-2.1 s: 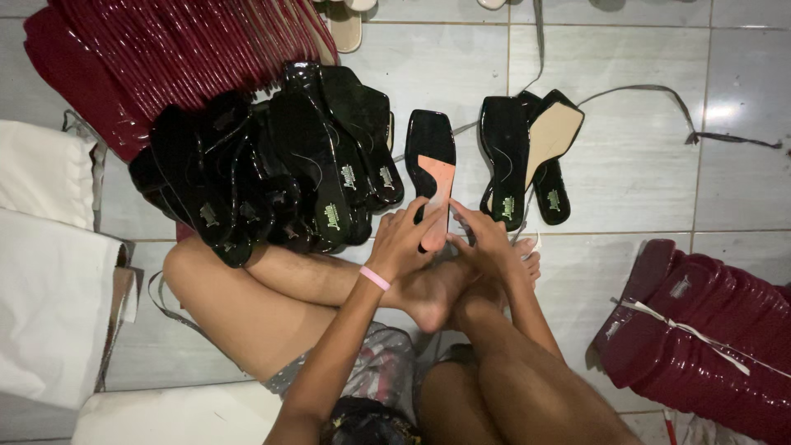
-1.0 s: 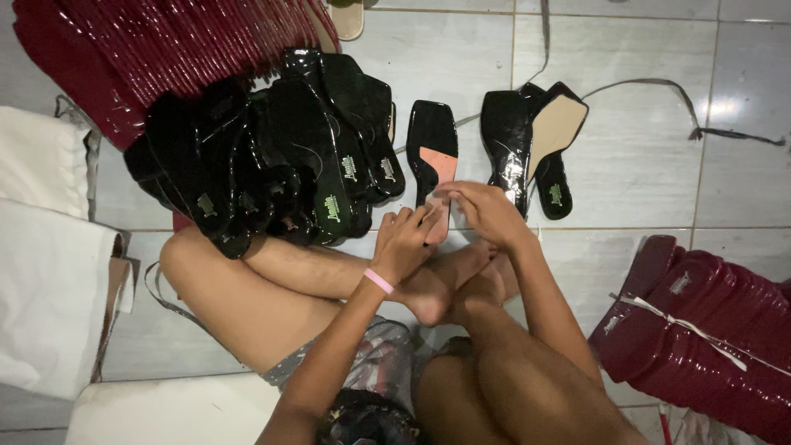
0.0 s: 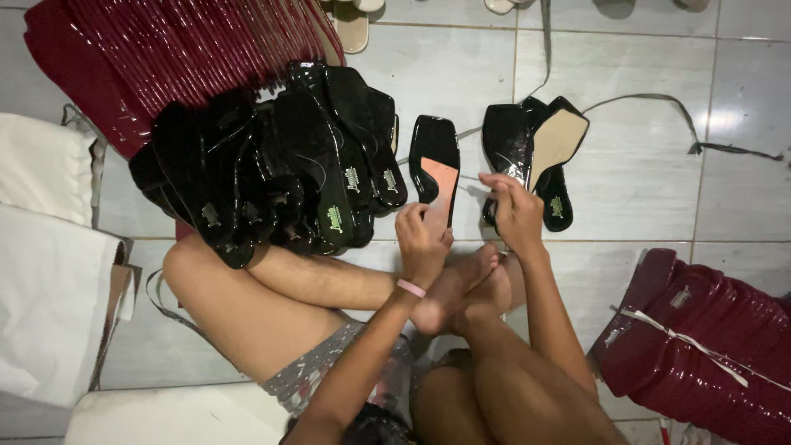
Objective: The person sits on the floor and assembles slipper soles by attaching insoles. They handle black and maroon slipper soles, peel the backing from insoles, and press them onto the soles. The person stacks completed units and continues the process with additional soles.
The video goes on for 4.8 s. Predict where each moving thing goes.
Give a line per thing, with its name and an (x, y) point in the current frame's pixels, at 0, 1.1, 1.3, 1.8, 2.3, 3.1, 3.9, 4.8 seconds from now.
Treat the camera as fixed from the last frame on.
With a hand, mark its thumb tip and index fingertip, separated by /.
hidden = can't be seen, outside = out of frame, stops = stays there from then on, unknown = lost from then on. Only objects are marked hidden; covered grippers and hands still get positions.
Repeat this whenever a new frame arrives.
thin marking pen: (472, 178) (465, 210) hidden hidden hidden hidden (472, 198) (473, 226)
left hand: (448, 229)/(426, 207) (434, 229)/(413, 213) (443, 227)/(423, 204) (437, 255)/(437, 205) (437, 256)/(444, 213) (438, 255)/(448, 218) (434, 257)/(445, 223) (434, 256)/(444, 224)
right hand: (501, 179)/(488, 175) (472, 214)/(469, 209) (449, 227)/(463, 196) (464, 224)/(468, 198) (460, 242)/(463, 197) (455, 249)/(461, 199) (474, 220)/(478, 196) (472, 206)/(481, 207)

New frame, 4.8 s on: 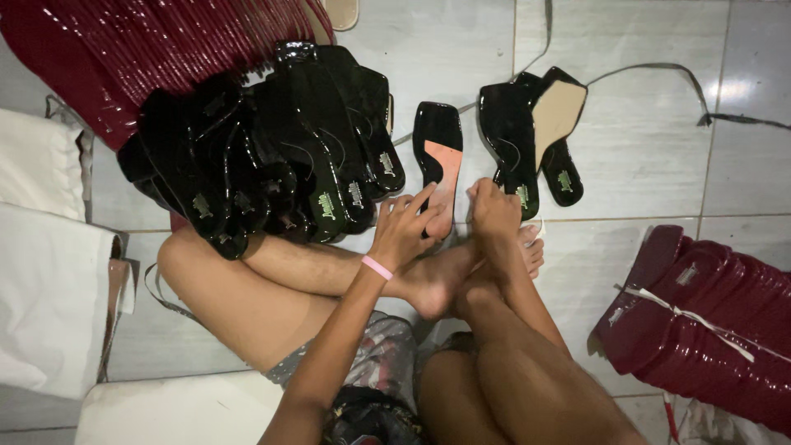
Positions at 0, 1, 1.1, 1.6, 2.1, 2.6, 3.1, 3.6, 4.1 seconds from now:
thin marking pen: (471, 210) hidden hidden (495, 198) (479, 177) (452, 185) (444, 182) (459, 172) (476, 161)
left hand: (431, 242)/(440, 209) (433, 240)/(440, 211) (431, 241)/(440, 212) (434, 243)/(441, 210) (436, 243)/(441, 210) (435, 237)/(441, 210) (434, 240)/(440, 211) (434, 240)/(441, 210) (448, 212)/(427, 189)
right hand: (469, 189)/(478, 190) (454, 226)/(474, 222) (462, 217)/(478, 212) (499, 207)/(497, 200) (500, 184)/(483, 179) (469, 186)/(458, 179) (456, 178)/(446, 179) (444, 164)/(439, 155) (499, 161)/(489, 158)

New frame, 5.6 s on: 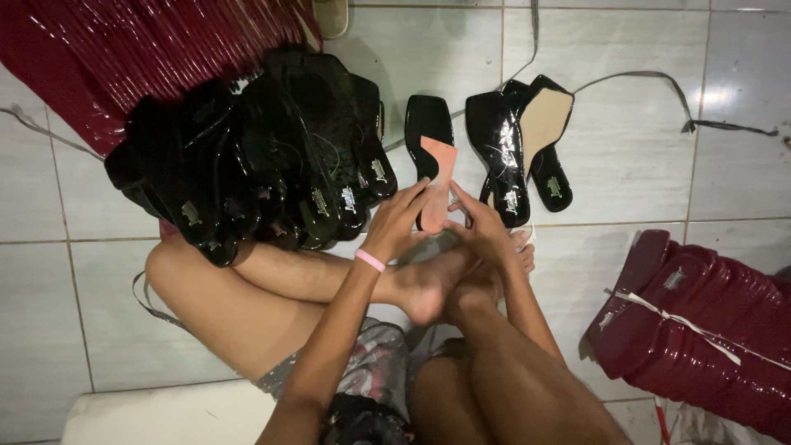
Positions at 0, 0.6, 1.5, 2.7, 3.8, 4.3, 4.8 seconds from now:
left hand: (430, 236)/(431, 187) (432, 232)/(438, 194) (439, 231)/(438, 204) (441, 231)/(434, 204) (436, 222)/(416, 210) (422, 239)/(427, 191) (439, 235)/(443, 187)
right hand: (444, 228)/(454, 180) (443, 226)/(450, 177) (444, 228)/(451, 180) (435, 158)/(431, 149) (467, 190)/(458, 190) (444, 229)/(442, 195) (452, 222)/(455, 190)

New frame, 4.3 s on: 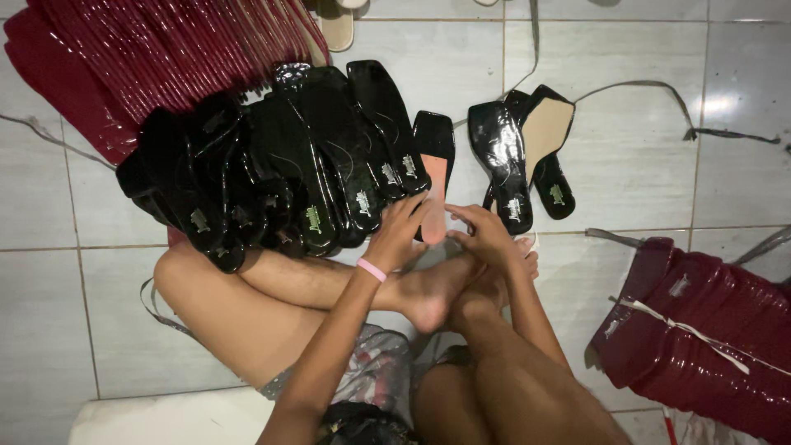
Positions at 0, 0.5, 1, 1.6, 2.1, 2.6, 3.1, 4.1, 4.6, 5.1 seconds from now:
pink insole-shaped template: (435, 198) (446, 188) (448, 188) (448, 187) (449, 185) (447, 182) (446, 193) (289, 196) (55, 203) (94, 180)
thin marking pen: hidden hidden hidden hidden (458, 180) hidden hidden (473, 215) hidden hidden
glossy black sole: (435, 148) (435, 148) (435, 148) (435, 148) (435, 148) (435, 148) (435, 148) (435, 148) (435, 148) (374, 118)
pile of glossy black soles: (266, 167) (266, 167) (266, 167) (266, 167) (266, 167) (266, 167) (266, 167) (266, 167) (266, 167) (281, 174)
left hand: (425, 247)/(430, 199) (442, 243)/(446, 195) (442, 242)/(448, 194) (442, 238)/(448, 196) (441, 240)/(445, 203) (440, 241)/(442, 206) (434, 239)/(441, 207) (300, 236)/(283, 235) (141, 190)/(136, 202) (188, 172)/(152, 202)
right hand: (447, 236)/(445, 203) (455, 229)/(458, 198) (456, 233)/(458, 196) (454, 233)/(458, 201) (474, 186)/(463, 181) (459, 185)/(447, 184) (449, 155)/(438, 144) (501, 219)/(486, 221) (435, 194)/(451, 170) (373, 159)/(389, 139)

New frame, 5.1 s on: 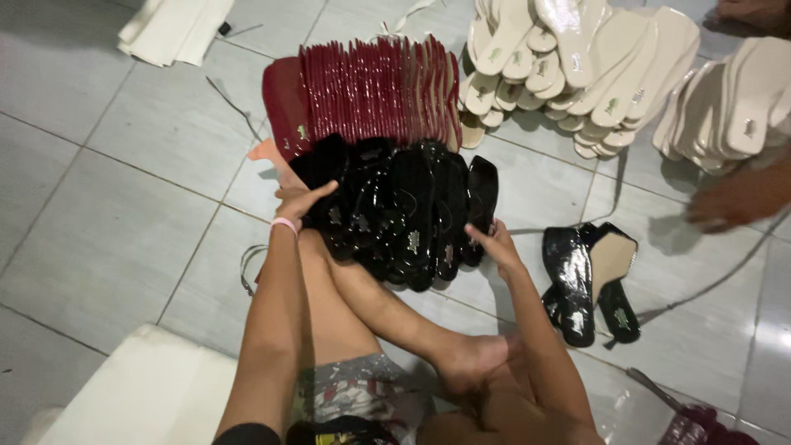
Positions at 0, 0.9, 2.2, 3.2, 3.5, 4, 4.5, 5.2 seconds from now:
pink insole-shaped template: (274, 163) (329, 178) hidden (529, 201) (512, 201) (424, 205) (491, 236) (494, 218)
glossy black sole: (482, 198) (506, 207) (574, 253) hidden hidden hidden hidden hidden
pile of glossy black soles: (395, 210) (429, 217) (493, 255) (622, 260) (628, 265) (601, 243) stops
glossy maroon sheet: hidden (341, 222) (341, 222) (341, 222) (341, 222) (341, 222) (336, 234) (202, 254)
left hand: (336, 183)/(291, 194) (378, 212)/(345, 192) (446, 246)/(421, 227) (590, 240)/(540, 219) (557, 240)/(507, 224) (435, 256)/(398, 229) (406, 256)/(401, 214) (280, 161)/(256, 163)
right hand: (465, 228)/(478, 221) (488, 233)/(498, 219) (544, 283)/(547, 272) (678, 302)/(685, 286) (674, 308)/(685, 300) (658, 292)/(680, 284) (467, 247)/(463, 252) (473, 225)/(489, 213)

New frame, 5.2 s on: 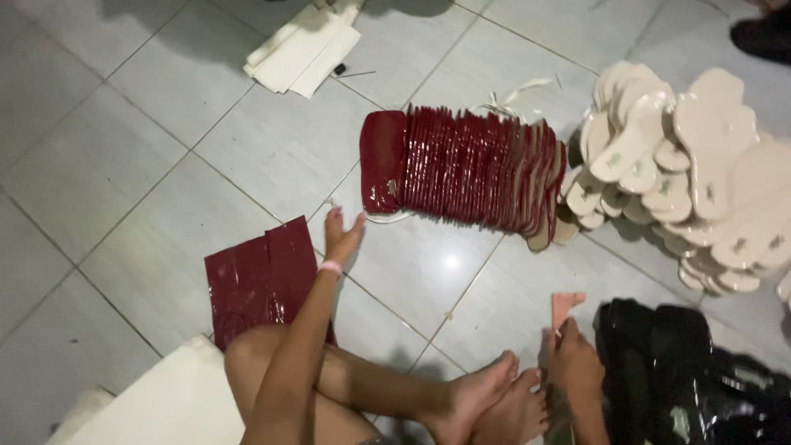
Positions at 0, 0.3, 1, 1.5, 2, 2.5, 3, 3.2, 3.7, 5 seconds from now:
pink insole-shaped template: (562, 315) (561, 317) (564, 332) stops
small stack of maroon soles: (402, 161) (403, 158) (416, 156) (418, 155) (397, 253) (400, 284) (403, 274) (398, 273) (339, 272) (345, 276)
glossy maroon sole: hidden hidden hidden hidden hidden (419, 288) (470, 286) (474, 284) (472, 265) (472, 265)
left hand: (365, 215)/(339, 207) (412, 158)/(362, 165) (444, 187)/(387, 153) (444, 183)/(386, 148) (402, 275)/(378, 249) (398, 314)/(378, 293) (423, 310)/(377, 279) (412, 303)/(369, 273) (367, 301)/(321, 278) (409, 304)/(375, 287)
right hand: (548, 334)/(568, 324) (525, 336)/(541, 324) (494, 295)/(498, 277) (455, 211)/(460, 199) (450, 282)/(453, 263) (428, 298)/(427, 292) (477, 302)/(496, 289) (482, 303)/(507, 289) (464, 304)/(478, 288) (476, 302)/(483, 292)

